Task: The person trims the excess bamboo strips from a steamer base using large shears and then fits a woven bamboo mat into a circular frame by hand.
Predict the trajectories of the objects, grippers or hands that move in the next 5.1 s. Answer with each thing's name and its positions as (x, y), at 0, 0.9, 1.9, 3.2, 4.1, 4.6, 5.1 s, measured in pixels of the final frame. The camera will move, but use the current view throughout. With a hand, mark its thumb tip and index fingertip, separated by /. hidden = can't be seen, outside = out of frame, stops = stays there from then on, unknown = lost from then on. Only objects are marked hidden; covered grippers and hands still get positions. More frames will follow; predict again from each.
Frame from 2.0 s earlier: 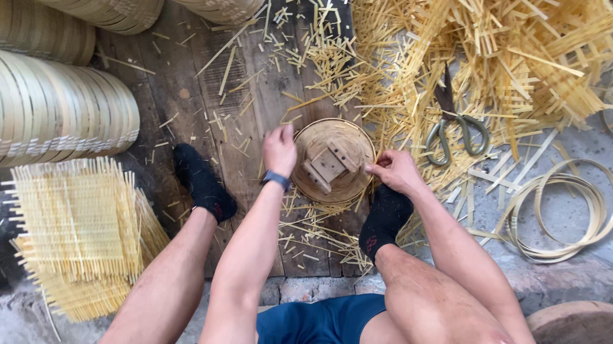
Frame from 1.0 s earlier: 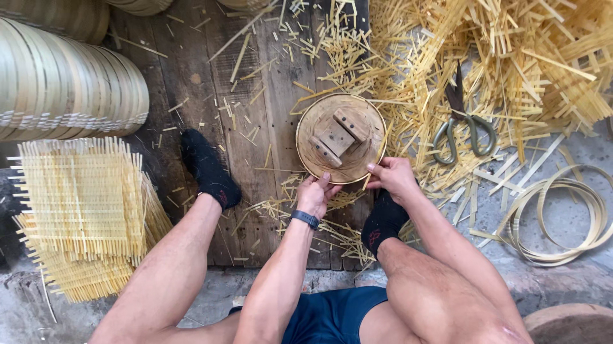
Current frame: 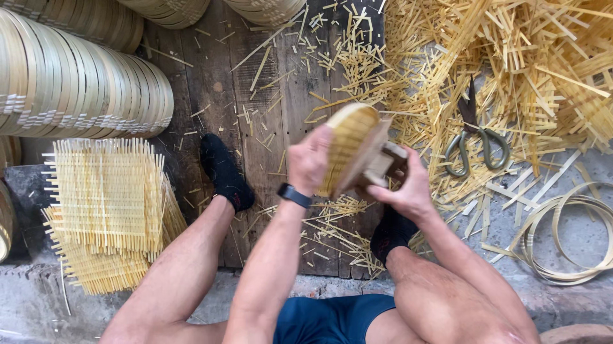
round wooden mold with block base: (372, 158) (368, 144) (336, 82) (294, 106) (243, 244) (255, 201) (255, 222)
round woven bamboo tray: (345, 148) (334, 132) outside outside outside stops
square woven bamboo mat: (105, 195) (105, 195) (105, 195) (105, 195) (100, 191) (101, 206) (109, 198)
left hand: (320, 133)/(327, 130) (311, 178)/(325, 164) outside outside (166, 233)/(133, 219) (123, 265)/(117, 249) (155, 236)/(112, 220)
right hand: (374, 189)/(395, 147) (452, 185)/(457, 144) (445, 171)/(455, 136) (424, 177)/(423, 139) (405, 166)/(392, 161) (383, 162)/(380, 165) (398, 162)/(393, 164)

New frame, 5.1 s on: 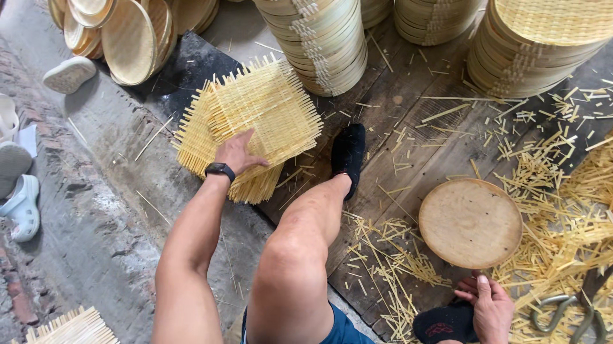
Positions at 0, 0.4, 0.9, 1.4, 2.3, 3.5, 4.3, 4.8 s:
square woven bamboo mat: (263, 113) (239, 81) (482, 159) (457, 224) (467, 223) (462, 225) stops
thin bamboo hoop: hidden hidden hidden hidden hidden outside outside (506, 246)
left hand: (268, 164)/(252, 128) (209, 111)/(216, 99) (390, 191)/(412, 185) (412, 203)/(410, 185) (419, 241)/(468, 227) (568, 314)/outside (490, 215)/(460, 256) (459, 168)/(464, 185)
right hand: (482, 277)/(472, 275) (486, 278)/(478, 273) (514, 279)/(491, 263) (485, 260)/(489, 260) (487, 260)/(494, 263) outside (479, 276)/(489, 271) outside/(584, 275)

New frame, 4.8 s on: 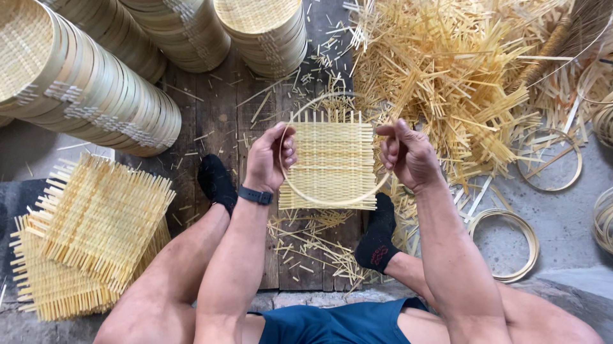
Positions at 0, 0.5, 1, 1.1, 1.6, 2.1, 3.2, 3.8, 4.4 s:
square woven bamboo mat: (328, 162) (328, 162) (328, 162) (328, 162) (328, 162) (328, 162) (328, 162) (333, 140) (325, 161)
thin bamboo hoop: (337, 149) (334, 173) (322, 155) (317, 150) (317, 166) (318, 163) (321, 163) (329, 149) (325, 163)
left hand: (273, 123)/(286, 131) (287, 126)/(287, 144) (269, 130)/(276, 144) (266, 134)/(276, 144) (281, 170)/(277, 163) (282, 165)/(276, 163) (286, 162)/(280, 159) (321, 122)/(323, 119) (322, 124)/(318, 134)
right hand: (405, 120)/(381, 131) (378, 138)/(372, 158) (374, 134)/(368, 150) (365, 140)/(361, 147) (353, 164)/(355, 156) (355, 162)/(358, 162) (354, 157)/(359, 153) (309, 184)/(304, 161) (333, 130)/(335, 144)

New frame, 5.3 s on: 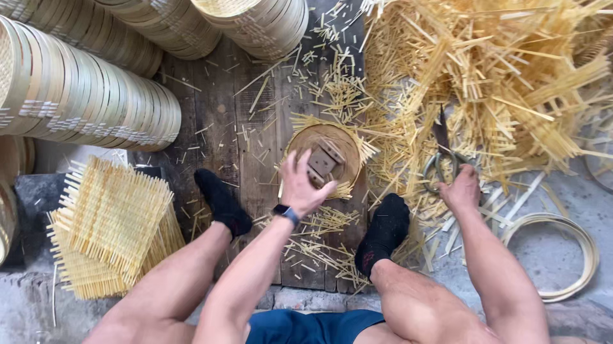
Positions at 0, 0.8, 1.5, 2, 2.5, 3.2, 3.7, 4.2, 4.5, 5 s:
round wooden mold with block base: (325, 160) (328, 163) (332, 162) (339, 164) (338, 170) (337, 166) (334, 166) (330, 167) stops
square woven bamboo mat: (327, 161) (328, 163) (333, 162) (337, 166) (335, 174) (335, 166) (333, 166) stops
thin bamboo hoop: (325, 160) (328, 163) (332, 162) (337, 166) (336, 172) (335, 166) (333, 166) stops
large metal shears: (444, 153) (399, 167) (392, 163) (401, 160) (393, 155) (396, 158) (392, 155) (390, 153) (377, 152) (389, 161)
left hand: (330, 188)/(312, 159) (329, 180)/(348, 151) (355, 180)/(344, 144) (348, 188)/(353, 154) (339, 193)/(356, 173) (348, 185)/(330, 147) (340, 189)/(338, 147) (344, 188)/(339, 150) (350, 181)/(341, 151) (337, 191)/(350, 168)
right hand: (438, 186)/(462, 168) (393, 181)/(386, 182) (391, 176)/(413, 166) (404, 165)/(423, 167) (397, 165)/(419, 158) (411, 161)/(419, 160) (400, 161)/(417, 163) (405, 160)/(418, 162) (387, 160)/(405, 150) (401, 160)/(412, 155)

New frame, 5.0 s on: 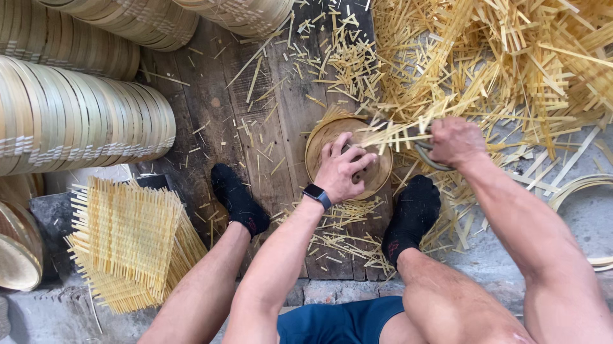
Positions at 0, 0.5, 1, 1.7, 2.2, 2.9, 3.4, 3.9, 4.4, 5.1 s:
round wooden mold with block base: (349, 157) (349, 158) (352, 157) (351, 163) (353, 163) (357, 166) (357, 169) (348, 150) (374, 160) (427, 160)
square woven bamboo mat: (349, 156) (349, 157) (352, 157) (351, 163) (353, 164) (357, 168) (357, 171) (348, 152) (369, 149) (322, 148)
thin bamboo hoop: (349, 156) (349, 157) (352, 157) (351, 163) (353, 164) (357, 168) (357, 171) (348, 152) (369, 149) (322, 148)
large metal shears: (417, 140) (414, 136) (412, 133) (431, 139) (486, 112) stops
left hand: (361, 180)/(374, 154) (375, 176)/(360, 140) (370, 178)/(365, 137) (356, 190)/(378, 159) (358, 123)/(352, 116) (317, 139)/(314, 142) (319, 169)/(315, 166) (328, 179)/(330, 175) (351, 163)/(350, 144) (365, 172)/(350, 148)
right hand: (430, 136)/(442, 129) (429, 136)/(442, 134) (429, 137)/(441, 129) (444, 138)/(456, 136) (430, 153)/(436, 145) (394, 172)/(400, 168) (396, 173)/(397, 169) (384, 168)/(384, 170) (370, 181)/(385, 151) (443, 183)/(430, 157)

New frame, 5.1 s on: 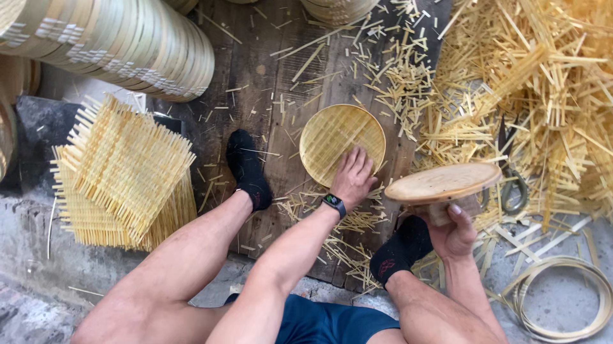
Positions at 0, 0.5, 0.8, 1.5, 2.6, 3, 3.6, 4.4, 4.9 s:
round wooden mold with block base: (443, 186) (406, 193) (408, 188) (384, 169) (372, 163) (378, 157) hidden hidden hidden
square woven bamboo mat: (342, 146) outside outside outside outside outside outside outside hidden
thin bamboo hoop: (342, 146) outside outside outside outside outside outside outside hidden
square woven bamboo mat: (129, 165) (129, 165) (129, 165) (129, 165) (118, 165) (63, 142) (380, 158) (356, 148) (336, 139)
left hand: (375, 182)/(368, 154) (347, 49)/(361, 43) outside outside (165, 201)/(135, 185) (68, 194)/(65, 183) (344, 201)/(347, 181) (315, 144)/(298, 130) (239, 128)/(223, 114)
right hand: (453, 211)/(444, 184) (414, 218)/(418, 187) (414, 211)/(415, 185) (397, 194)/(397, 172) (406, 177)/(396, 164) (413, 185)/(411, 175) (411, 180)/(416, 167) (595, 222)/(602, 224) (605, 232)/outside

